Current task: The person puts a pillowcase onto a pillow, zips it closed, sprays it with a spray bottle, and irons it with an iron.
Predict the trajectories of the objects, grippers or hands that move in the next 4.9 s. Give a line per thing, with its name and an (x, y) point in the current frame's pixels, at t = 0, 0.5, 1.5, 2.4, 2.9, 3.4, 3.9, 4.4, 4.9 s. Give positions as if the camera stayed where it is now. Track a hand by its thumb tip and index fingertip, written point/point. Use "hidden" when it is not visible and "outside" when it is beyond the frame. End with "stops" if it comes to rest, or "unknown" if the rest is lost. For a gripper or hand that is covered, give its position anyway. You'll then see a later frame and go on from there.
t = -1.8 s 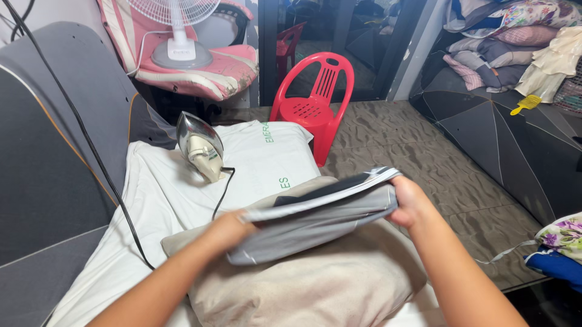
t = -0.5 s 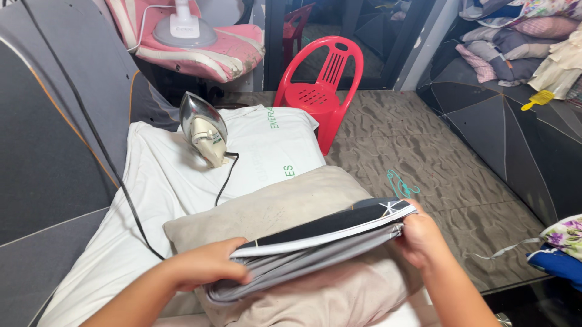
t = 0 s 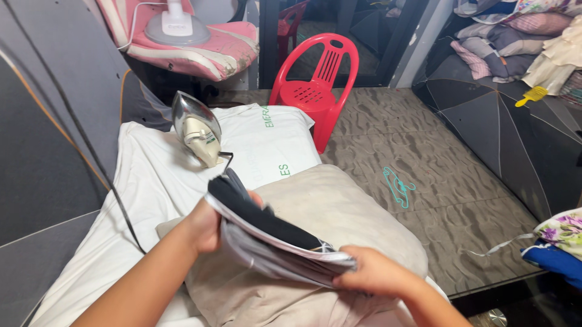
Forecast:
grey geometric pillowcase: (273, 236) (303, 222) (289, 179) (246, 190) (259, 213) (244, 209) (236, 174) (268, 164) (277, 168)
beige pillow: (305, 227) (305, 227) (305, 227) (302, 256) (302, 258) (302, 258) (311, 241) hidden (363, 293)
left hand: (241, 188)/(256, 200) (226, 207)/(227, 194) (258, 151)/(269, 154) (268, 165)/(266, 166) (288, 191)/(282, 193) (261, 188)/(260, 192) (241, 149)/(244, 152) (286, 119)/(288, 120) (275, 142)/(277, 143)
right hand: (341, 287)/(335, 273) (382, 207)/(362, 206) (378, 187)/(388, 184) (416, 236)/(424, 232) (443, 300)/(445, 305) (443, 247)/(453, 272) (427, 137)/(425, 126) (485, 66)/(486, 41) (312, 304)/(308, 288)

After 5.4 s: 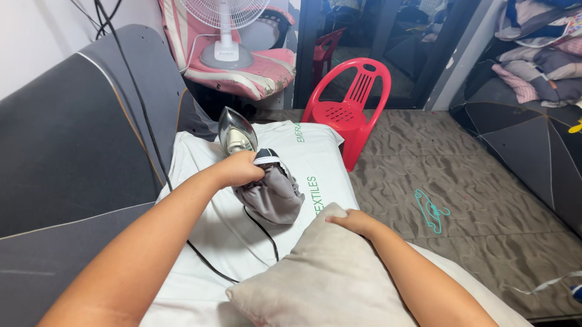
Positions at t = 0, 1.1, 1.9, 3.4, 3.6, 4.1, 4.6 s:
grey geometric pillowcase: (271, 191) (327, 206) (311, 172) (303, 200) (309, 191) (290, 199) (297, 207)
beige pillow: (341, 282) (356, 271) (380, 258) (372, 252) (370, 267) (389, 259) (395, 261)
left hand: (260, 175)/(264, 175) (289, 280)/(294, 251) (298, 210)/(287, 189) (310, 246)/(304, 240) (340, 229)/(321, 223) (344, 184)/(343, 176) (356, 229)/(364, 217)
right hand: (328, 219)/(345, 217) (351, 185)/(354, 182) (308, 192)/(315, 180) (356, 185)/(358, 175) (364, 203)/(382, 209) (341, 206)/(348, 205) (314, 207)/(319, 201)

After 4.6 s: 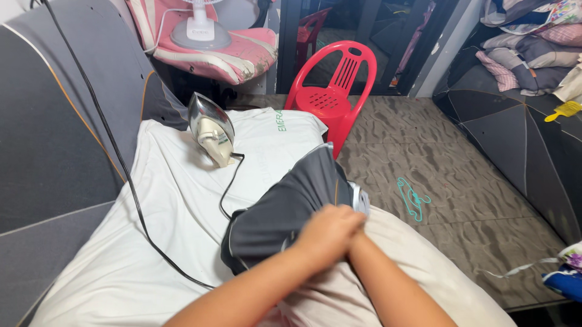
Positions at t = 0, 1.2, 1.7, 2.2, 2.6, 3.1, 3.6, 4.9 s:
grey geometric pillowcase: (289, 207) (312, 191) (344, 159) (314, 189) (326, 176) (333, 197) (321, 188) (315, 162)
beige pillow: (391, 268) (394, 270) (407, 273) (400, 270) (393, 267) (415, 278) (399, 267) (401, 270)
left hand: (351, 232)/(360, 220) (307, 231)/(308, 217) (347, 204)/(344, 192) (312, 217)/(298, 204) (311, 184)/(312, 189) (382, 251)/(391, 242) (292, 239)/(303, 221) (371, 164)/(354, 159)
right hand: (308, 206)/(313, 198) (317, 242)/(334, 220) (357, 184)/(383, 167) (302, 238)/(303, 235) (302, 237)/(299, 220) (296, 240)/(292, 221) (289, 239)/(289, 218) (364, 216)/(376, 202)

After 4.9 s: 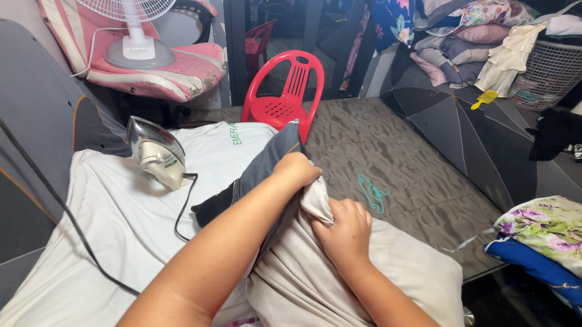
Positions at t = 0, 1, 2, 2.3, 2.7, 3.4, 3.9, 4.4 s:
grey geometric pillowcase: (262, 173) (291, 213) (335, 98) (319, 61) (245, 163) stops
beige pillow: (350, 268) (353, 275) (403, 196) (309, 193) (279, 244) (264, 247) (262, 241) (269, 243)
white sheet with green lettering: (145, 232) (145, 232) (145, 232) (145, 232) (145, 232) outside (73, 323) (66, 326)
left hand: (319, 168)/(303, 164) (269, 270)/(269, 256) (325, 206)/(319, 189) (254, 193)/(259, 188) (239, 249)/(219, 226) (203, 247)/(202, 225) (195, 246)/(197, 223) (225, 227)/(218, 199)
right hand: (316, 219)/(325, 204) (315, 192)/(329, 189) (462, 97)/(479, 94) (306, 111)/(326, 95) (359, 326)/(353, 291) (463, 262)/(452, 252) (400, 244)/(403, 245) (350, 206)/(360, 201)

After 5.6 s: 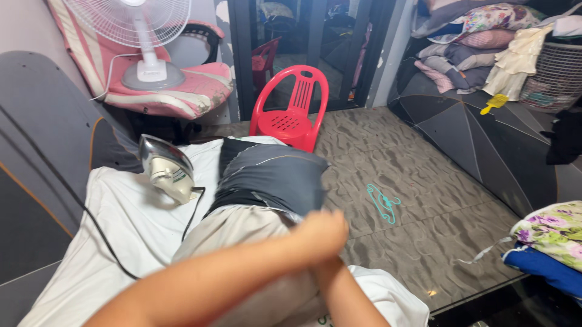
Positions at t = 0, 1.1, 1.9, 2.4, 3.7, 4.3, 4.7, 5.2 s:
grey geometric pillowcase: (271, 180) (246, 202) (205, 233) (208, 240) (329, 130) (288, 199) (250, 209) (257, 224)
beige pillow: (255, 232) (262, 266) (292, 262) (273, 287) (284, 190) (269, 263) (289, 254) (280, 283)
left hand: (333, 236)/(330, 230) (191, 255)/(197, 242) (238, 312)/(217, 309) (240, 297)/(232, 269) (225, 183)/(227, 176) (243, 226)/(242, 217) (221, 241)/(222, 225) (209, 292)/(209, 274)
right hand: (288, 219)/(293, 217) (261, 231)/(271, 227) (246, 235)/(252, 212) (320, 280)/(338, 243) (307, 206)/(299, 168) (252, 298)/(253, 248) (277, 241)/(282, 226) (262, 312)/(266, 264)

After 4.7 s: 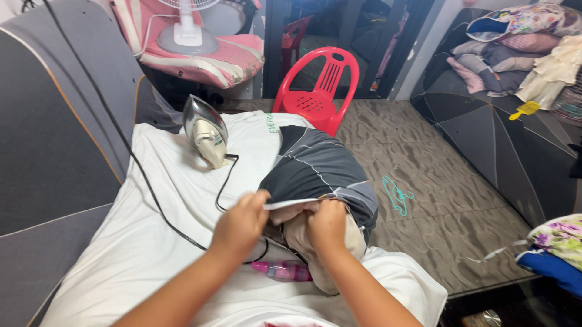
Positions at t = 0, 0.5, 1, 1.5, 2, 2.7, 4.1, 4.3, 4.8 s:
grey geometric pillowcase: (318, 174) (311, 192) (315, 183) (327, 194) (327, 184) (310, 198) (326, 195) stops
beige pillow: (314, 232) (307, 256) (325, 226) (322, 262) (345, 248) (301, 266) (326, 262) stops
left hand: (264, 207)/(266, 193) (248, 253)/(249, 237) (271, 272)/(286, 267) (287, 275)/(283, 260) (273, 246)/(288, 219) (265, 264)/(263, 254) (393, 277)/(389, 275) (400, 273)/(394, 272) (409, 264)/(407, 276)
right hand: (305, 218)/(310, 204) (292, 279)/(297, 237) (312, 228)/(311, 220) (362, 243)/(364, 232) (299, 269)/(293, 238) (340, 275)/(334, 265) (399, 272)/(396, 266) (407, 267)/(402, 265) (414, 270)/(413, 258)

